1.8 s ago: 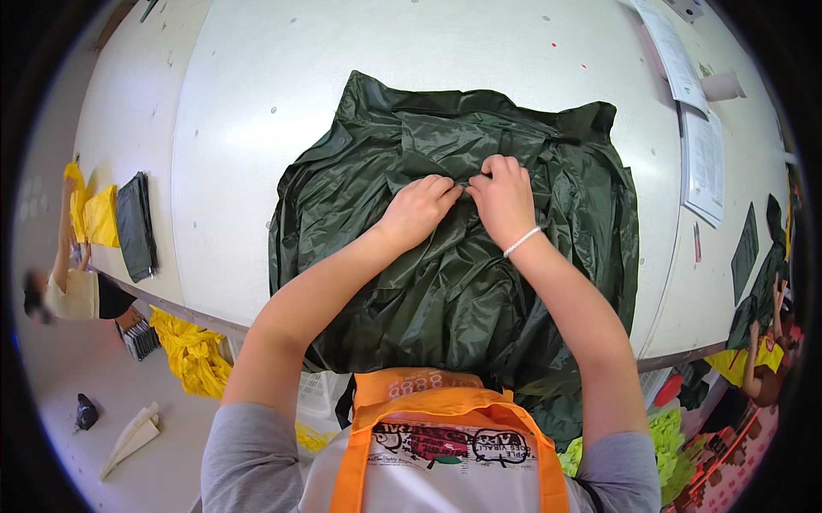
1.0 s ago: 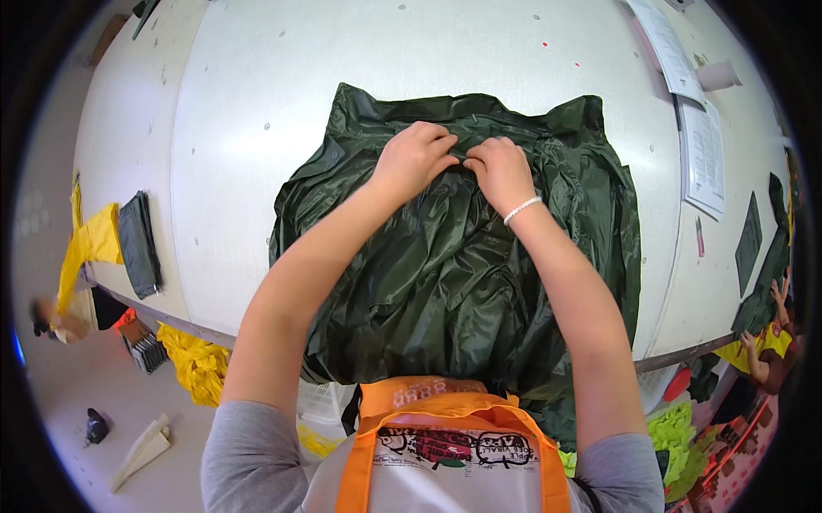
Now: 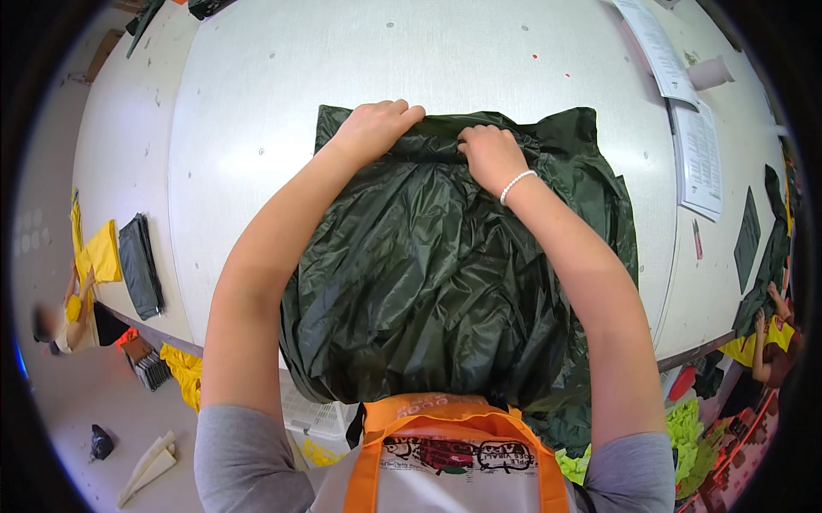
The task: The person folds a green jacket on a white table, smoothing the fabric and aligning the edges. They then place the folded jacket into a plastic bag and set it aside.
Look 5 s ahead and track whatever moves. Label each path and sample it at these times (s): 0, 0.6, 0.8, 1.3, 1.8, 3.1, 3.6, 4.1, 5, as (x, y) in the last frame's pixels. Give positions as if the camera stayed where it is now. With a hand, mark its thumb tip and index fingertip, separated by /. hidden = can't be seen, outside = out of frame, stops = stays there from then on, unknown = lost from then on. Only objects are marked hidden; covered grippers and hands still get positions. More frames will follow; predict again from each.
dark green rain jacket: (452, 263) (449, 261) (448, 263) (451, 266) (465, 261) (478, 252) (478, 254) (479, 257) (480, 261)
left hand: (405, 124)/(414, 115) (396, 120)/(393, 112) (392, 119)/(391, 113) (417, 170)/(422, 138) (490, 166)/(496, 126) (530, 146)/(520, 133) (520, 134)/(521, 126) (550, 141)/(541, 140) (458, 121)/(448, 124)
right hand: (461, 149)/(466, 143) (438, 152)/(417, 130) (442, 163)/(405, 139) (428, 165)/(423, 145) (501, 134)/(503, 131) (546, 136)/(551, 133) (549, 144)/(555, 140) (555, 149)/(556, 144) (577, 155)/(580, 153)

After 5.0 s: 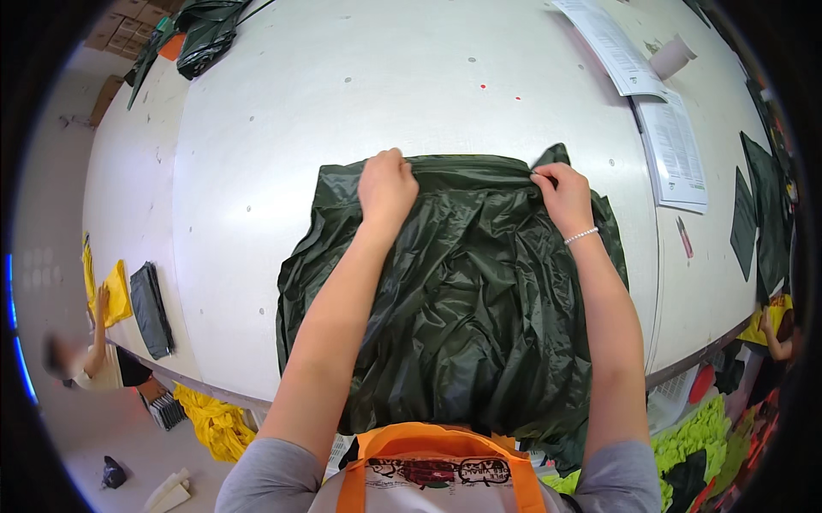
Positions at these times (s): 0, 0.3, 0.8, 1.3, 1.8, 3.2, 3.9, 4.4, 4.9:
dark green rain jacket: (452, 295) (448, 300) (442, 294) (444, 295) (458, 293) (416, 337) (414, 340) (423, 357) (431, 362)
pink thread snips: (685, 237) (685, 237) (685, 237) (685, 237) (685, 237) (281, 273) (281, 291) (260, 312) (257, 332)
left hand: (413, 165)/(404, 169) (387, 182)/(382, 188) (380, 172)/(377, 179) (379, 181)/(374, 180) (309, 212)/(275, 204) (306, 256)/(314, 248) (305, 261)/(314, 253) (318, 263)/(301, 263) (325, 282)/(310, 279)
right hand: (535, 178)/(538, 175) (532, 185)/(534, 182) (533, 175)/(536, 172) (525, 176)/(528, 172) (655, 204)/(661, 192) (322, 230)/(329, 227) (331, 261)/(331, 243) (322, 266)/(322, 246) (331, 279)/(333, 257)

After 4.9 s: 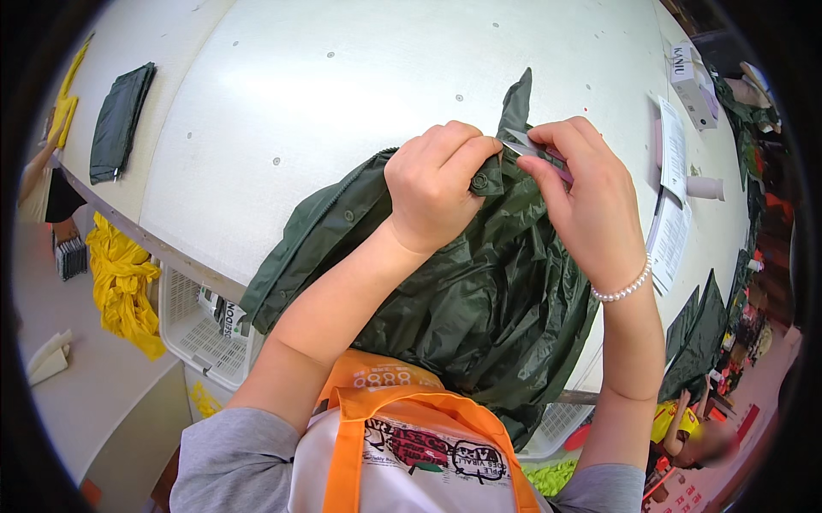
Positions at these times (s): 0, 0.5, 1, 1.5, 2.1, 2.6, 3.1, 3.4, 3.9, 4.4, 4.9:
dark green rain jacket: (462, 289) (488, 251) (475, 252) (504, 265) (524, 279) (522, 286) (519, 285) (519, 286) (513, 282) (515, 279) (511, 289)
pink thread snips: (542, 155) (659, 214) (618, 214) (667, 243) (700, 266) (684, 292) (687, 291) (686, 291) (697, 286) (693, 280) (698, 278)
left hand: (489, 158)/(493, 147) (433, 103)/(405, 61) (586, 200)/(596, 169) (628, 217)/(618, 212) (632, 238)/(627, 229) (613, 239)/(624, 237) (608, 247)/(623, 246) (610, 247)/(624, 247) (606, 247)/(617, 241) (617, 235)/(617, 229) (621, 236)/(612, 236)
right hand: (531, 161)/(543, 147) (638, 198)/(639, 201) (587, 205)/(592, 207) (628, 223)/(625, 220) (650, 233)/(637, 231) (643, 279)/(639, 279) (636, 270)/(632, 272) (638, 269)/(634, 271) (625, 260)/(628, 261) (645, 263)/(638, 261) (634, 252)/(634, 253)

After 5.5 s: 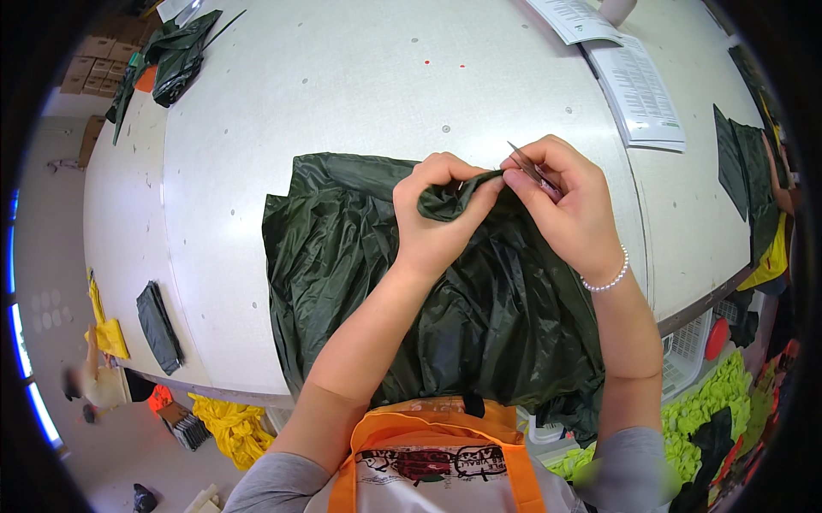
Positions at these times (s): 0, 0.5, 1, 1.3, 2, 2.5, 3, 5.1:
dark green rain jacket: (450, 301) (447, 299) (444, 298) (442, 298) (443, 297) (424, 273) (403, 290) (282, 291)
pink thread snips: (537, 174) (522, 193) (526, 200) (506, 206) (505, 191) (636, 168) (645, 192) (645, 192)
left hand: (494, 186)/(480, 187) (459, 210)/(459, 205) (457, 212)/(459, 206) (457, 215)/(456, 208) (460, 215)/(455, 207) (385, 278)/(376, 265) (485, 233)/(476, 230) unknown
right hand: (508, 172)/(515, 165) (520, 198)/(524, 198) (502, 210)/(517, 206) (503, 210)/(517, 206) (487, 214)/(494, 200) (633, 173)/(642, 169) (491, 274)/(486, 253) unknown

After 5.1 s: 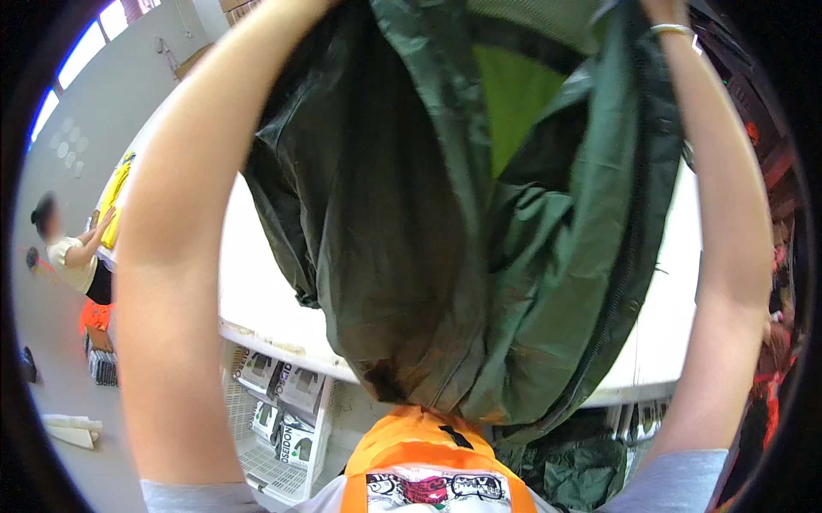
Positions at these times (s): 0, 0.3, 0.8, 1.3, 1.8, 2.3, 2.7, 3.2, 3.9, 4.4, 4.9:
dark green rain jacket: (469, 218) (447, 242) (433, 257) (427, 276) (434, 274) (434, 272) (429, 271) (434, 300) (428, 301) (442, 305) (442, 294)
left hand: outside (420, 235)/(398, 195) (357, 325)/(348, 290) (374, 302)/(363, 289) (394, 300)/(387, 311) (428, 340)/(428, 329) (392, 348)/(405, 355) (406, 351)/(417, 358) (400, 346)/(399, 348) (411, 348)/(411, 351) (436, 352)/(442, 356)

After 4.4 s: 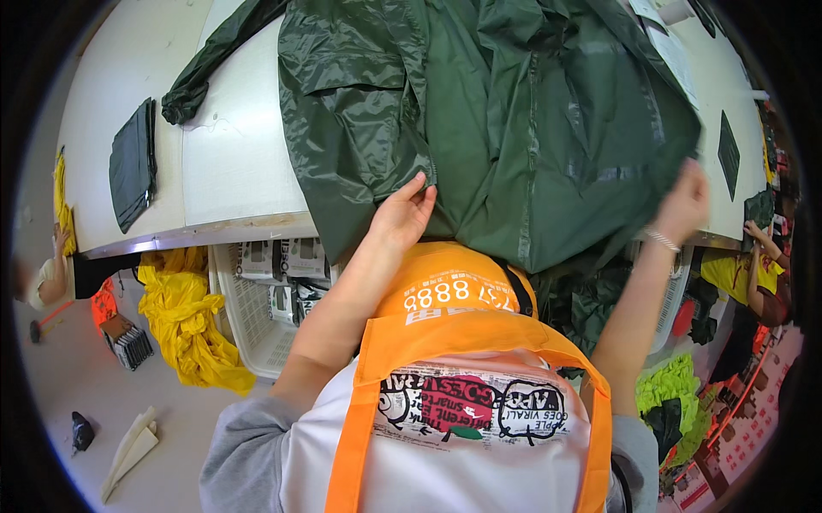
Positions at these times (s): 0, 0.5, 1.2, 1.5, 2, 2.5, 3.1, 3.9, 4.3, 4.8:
dark green rain jacket: (462, 109) (454, 98) (459, 101) (457, 104) (449, 111) (445, 116) (440, 88) (415, 98) (471, 70) (467, 97)
left hand: (423, 174)/(424, 179) (457, 175)/(466, 180) (464, 173)/(467, 174) (462, 172)/(465, 172) (447, 193)/(449, 194) (455, 197)/(456, 199) (448, 242)/(439, 236) (293, 186)/(289, 197) (301, 125)/(306, 132) (349, 219)/(352, 214)
right hand: (678, 167)/(673, 169) (470, 190)/(478, 195) (471, 216)/(483, 210) (475, 217)/(476, 226) (475, 208)/(469, 207) (472, 207)/(469, 206) (465, 150)/(463, 146) (562, 98)/(573, 95) (659, 17)/(668, 20) (571, 207)/(571, 211)

